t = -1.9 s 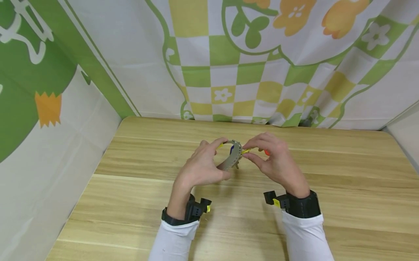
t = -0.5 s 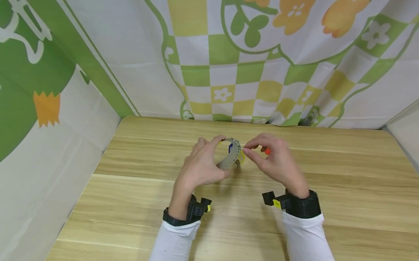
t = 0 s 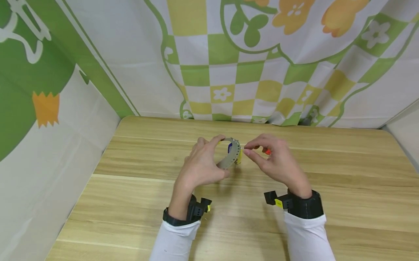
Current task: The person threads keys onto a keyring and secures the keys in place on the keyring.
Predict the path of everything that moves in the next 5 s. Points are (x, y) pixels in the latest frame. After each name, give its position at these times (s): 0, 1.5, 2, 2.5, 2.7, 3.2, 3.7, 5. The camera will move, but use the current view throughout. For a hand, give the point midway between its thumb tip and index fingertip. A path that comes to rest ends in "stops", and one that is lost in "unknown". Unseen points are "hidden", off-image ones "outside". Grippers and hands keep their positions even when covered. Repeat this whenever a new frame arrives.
key with red tag: (268, 152) (268, 152) (268, 152) (264, 147) (265, 149) (263, 140) (255, 150) (252, 152)
right hand: (238, 151) (248, 145) (265, 147) (259, 144) (260, 144) (264, 133) (255, 140) (250, 142)

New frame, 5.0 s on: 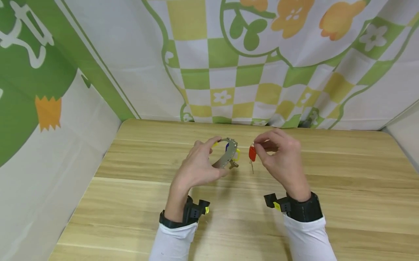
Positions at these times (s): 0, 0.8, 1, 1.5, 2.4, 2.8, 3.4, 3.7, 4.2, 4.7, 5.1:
key with red tag: (252, 154) (248, 156) (247, 157) (246, 158) (241, 163) (240, 164) (239, 166) (238, 168) (236, 168) (235, 168) (239, 167)
right hand: (250, 144) (248, 145) (247, 146) (246, 148) (240, 152) (239, 153) unknown

